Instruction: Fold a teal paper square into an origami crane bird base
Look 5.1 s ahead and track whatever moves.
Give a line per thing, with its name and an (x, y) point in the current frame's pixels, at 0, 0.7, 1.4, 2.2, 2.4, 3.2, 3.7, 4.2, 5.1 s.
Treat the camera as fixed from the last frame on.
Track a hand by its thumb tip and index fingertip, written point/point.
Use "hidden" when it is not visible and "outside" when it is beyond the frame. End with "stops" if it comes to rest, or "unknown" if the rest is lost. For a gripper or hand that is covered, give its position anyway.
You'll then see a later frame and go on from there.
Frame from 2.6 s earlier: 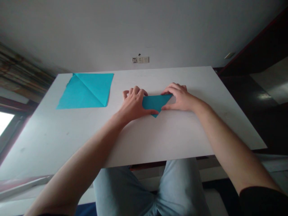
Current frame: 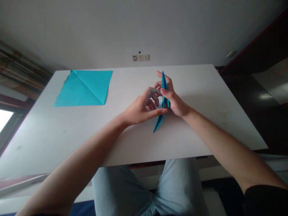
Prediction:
small folded teal origami paper: (164, 103) (162, 102) (162, 101) (162, 101) (158, 100) (156, 91) (154, 96) (155, 100) (155, 102)
left hand: (169, 115)/(157, 99) (164, 105)/(156, 93) (162, 104)/(157, 90) (156, 100)/(154, 92) (157, 101)/(154, 97) (150, 98)/(151, 84) (141, 97)/(149, 86) (140, 99)/(147, 88) (146, 108)/(155, 91)
right hand: (158, 90)/(152, 73) (160, 89)/(153, 71) (157, 93)/(154, 73) (160, 90)/(149, 78) (154, 97)/(146, 76) (160, 91)/(154, 88) (162, 94)/(153, 82) (163, 96)/(156, 93) (166, 100)/(157, 97)

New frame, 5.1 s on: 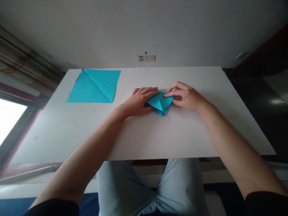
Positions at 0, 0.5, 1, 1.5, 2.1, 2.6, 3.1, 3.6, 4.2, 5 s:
small folded teal origami paper: (160, 102) (162, 102) (162, 102) (163, 100) (164, 101) (164, 102) (164, 102) (164, 103) (165, 102) (161, 96)
left hand: (151, 107)/(160, 92) (156, 112)/(160, 93) (161, 113)/(164, 93) (153, 106)/(160, 89) (155, 107)/(162, 88) (156, 106)/(162, 91) (160, 111)/(164, 94) (161, 114)/(164, 96) (164, 115)/(165, 96) (158, 108)/(151, 87)
right hand: (171, 100)/(163, 97) (172, 99)/(165, 98) (169, 99)/(163, 95) (168, 106)/(163, 88) (163, 107)/(162, 82) (166, 107)/(167, 84) (169, 106)/(164, 87) (171, 107)/(163, 94) (167, 108)/(161, 94) (165, 108)/(165, 95)

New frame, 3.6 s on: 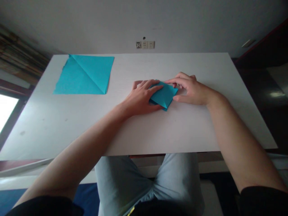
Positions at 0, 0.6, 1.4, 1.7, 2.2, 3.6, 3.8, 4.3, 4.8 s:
small folded teal origami paper: (164, 95) (164, 94) (161, 87) (162, 85) (162, 84) (161, 84) stops
left hand: (160, 107)/(164, 87) (163, 108)/(164, 87) (157, 100)/(149, 77) (155, 97)/(156, 93) (162, 109)/(165, 94) (172, 108)/(162, 91) (172, 110)/(163, 92) (170, 113)/(163, 95) (162, 118)/(159, 101)
right hand: (171, 99)/(162, 85) (166, 101)/(161, 85) (164, 101)/(165, 86) (165, 95)/(163, 80) (169, 82)/(162, 78) (172, 84)/(163, 73) (172, 87)/(157, 78) (171, 92)/(159, 82) (171, 91)/(160, 84)

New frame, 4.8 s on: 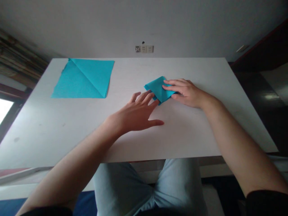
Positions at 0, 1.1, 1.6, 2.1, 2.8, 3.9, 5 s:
small folded teal origami paper: (160, 89) (161, 89) (162, 89) (161, 89) (161, 90) (162, 92) (166, 94)
left hand: (162, 121)/(160, 104) (156, 101)/(162, 96) (157, 102)/(160, 98) (156, 102)/(160, 98) (158, 98)/(161, 99) (166, 117)/(168, 102) (162, 99)/(163, 90)
right hand: (171, 95)/(160, 88) (166, 96)/(160, 88) (172, 83)/(165, 83) (172, 86)/(164, 83) (171, 88)/(162, 88) (163, 91)/(152, 86) (169, 90)/(164, 78)

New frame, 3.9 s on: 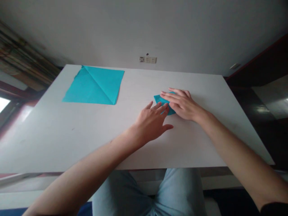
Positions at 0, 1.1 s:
left hand: (171, 126)/(173, 112) (167, 109)/(168, 100)
right hand: (168, 101)/(158, 95) (173, 100)/(168, 89)

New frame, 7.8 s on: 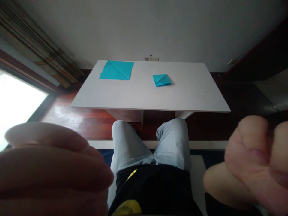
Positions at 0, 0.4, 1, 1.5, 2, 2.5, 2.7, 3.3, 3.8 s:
small folded teal origami paper: (162, 80) (162, 80) (162, 80) (161, 87) (162, 76) (161, 75) (161, 77) (158, 75) (158, 76)

